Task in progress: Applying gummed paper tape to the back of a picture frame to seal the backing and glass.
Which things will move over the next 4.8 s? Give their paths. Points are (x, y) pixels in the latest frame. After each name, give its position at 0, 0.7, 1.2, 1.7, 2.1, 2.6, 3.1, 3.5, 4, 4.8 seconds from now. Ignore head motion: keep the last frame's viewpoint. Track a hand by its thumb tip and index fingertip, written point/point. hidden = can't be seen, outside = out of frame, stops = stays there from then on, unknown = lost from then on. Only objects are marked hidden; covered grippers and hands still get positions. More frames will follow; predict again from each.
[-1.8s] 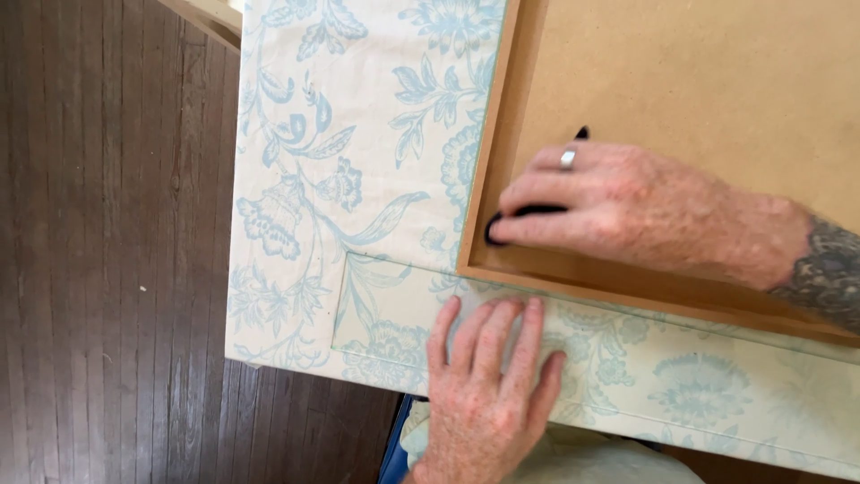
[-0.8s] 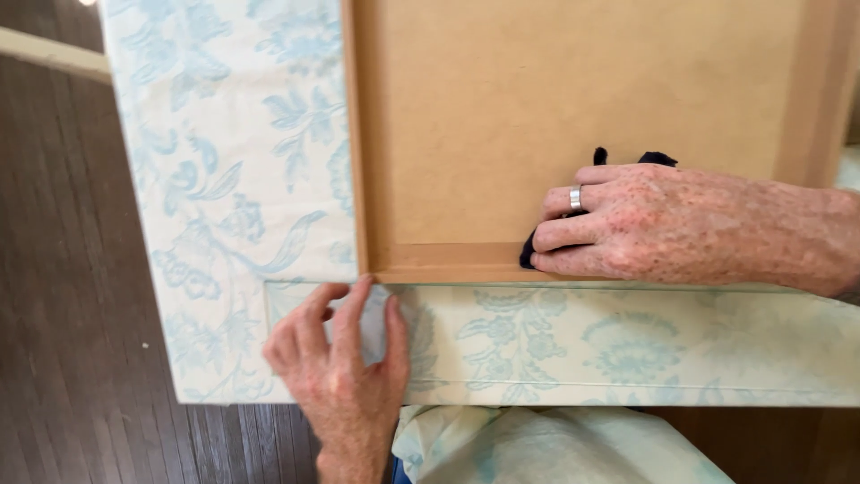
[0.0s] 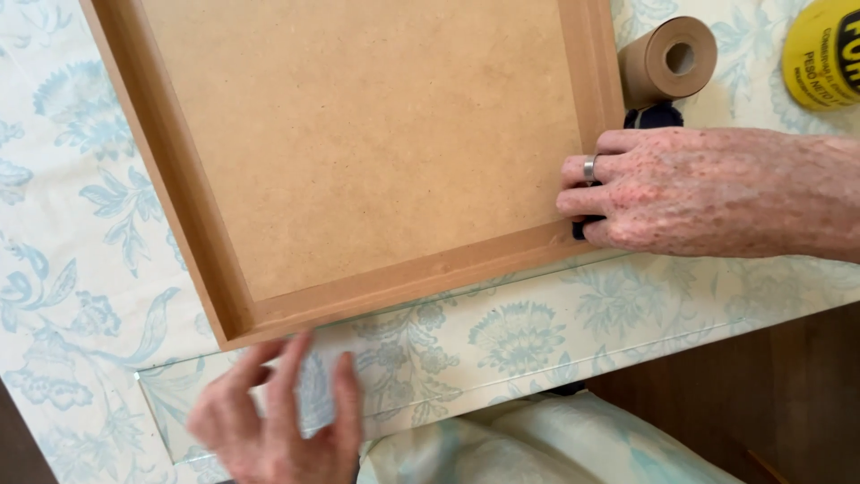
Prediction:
small black cloth: (629, 172) (624, 184) (542, 202) (569, 180) (546, 164) (555, 170) (561, 173) (557, 179) (584, 162) (606, 190)
left hand: (341, 346)/(301, 334) (462, 332)/(445, 301) (469, 324)/(454, 302) (546, 196)/(579, 152) (572, 207)/(570, 212) (581, 214)/(582, 217) (594, 210)/(600, 204) (596, 215)/(605, 210) (599, 185)/(624, 184) (598, 199)/(638, 203)
right hand: (639, 218)/(616, 218) (640, 199)/(612, 212) (537, 207)/(528, 226) (645, 196)/(651, 159) (626, 255)/(674, 147) (628, 239)/(675, 151) (625, 240)/(672, 151) (627, 246)/(669, 149) (624, 247)/(667, 153) (710, 239)/(743, 199)

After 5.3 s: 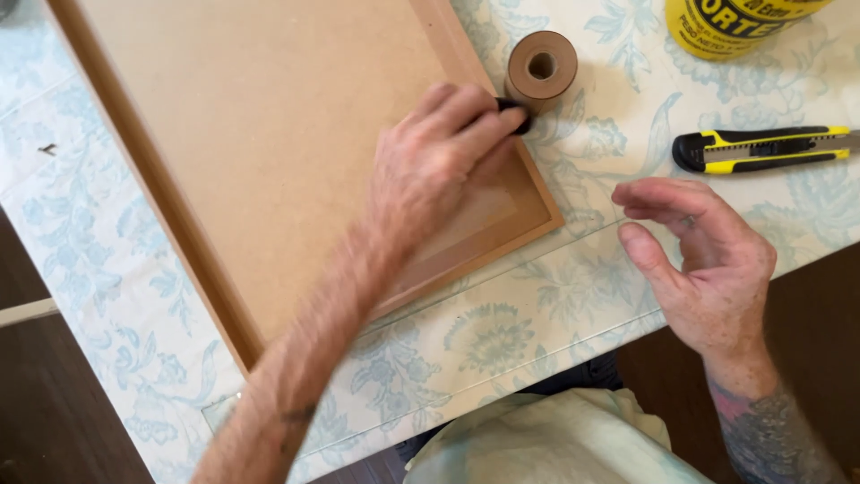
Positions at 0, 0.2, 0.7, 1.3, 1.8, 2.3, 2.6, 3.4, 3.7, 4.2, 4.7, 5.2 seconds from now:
small black cloth: (500, 116) (604, 248) (563, 234) (462, 290) (276, 376) (273, 375) (239, 368) (217, 324) (237, 339) (242, 329) (237, 333) (307, 277)
left hand: (510, 141)/(519, 124) (593, 216)/(585, 193) (337, 425)/(310, 408) (257, 388)/(242, 386) (238, 409)/(221, 413) (239, 421)/(222, 423) (248, 418)/(221, 414) (249, 413)/(223, 407) (249, 410)/(228, 398) (245, 407)/(229, 396) (243, 407)/(229, 395) (255, 398)/(243, 395)
right hand: (624, 230)/(634, 188) (644, 239)/(632, 179) (561, 259)/(531, 230) (451, 300)/(431, 276) (265, 378)/(262, 364) (266, 379)/(258, 364) (256, 369)/(222, 369) (233, 318)/(208, 330) (233, 375)/(232, 377) (235, 340)/(242, 344) (238, 367)/(236, 373) (314, 315)/(317, 345)

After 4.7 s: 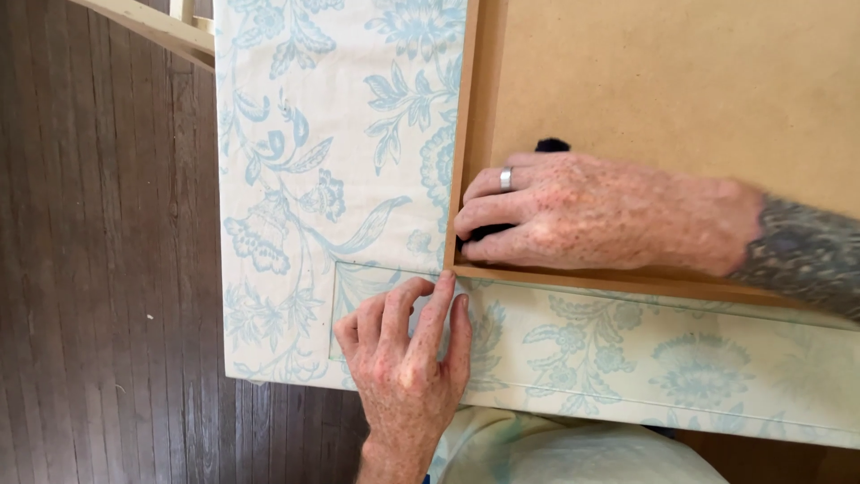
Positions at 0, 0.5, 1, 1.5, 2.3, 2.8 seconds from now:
small black cloth: (508, 208) (619, 195) outside outside outside hidden
left hand: (459, 295)/(452, 273) (452, 287)/(456, 280) (437, 284)/(444, 280) (440, 287)/(441, 282) (582, 419)/(590, 350) (653, 365)/(637, 305)
right hand: (486, 248)/(470, 252) (584, 240)/(590, 279) outside/(818, 299) outside/(845, 301) outside unknown

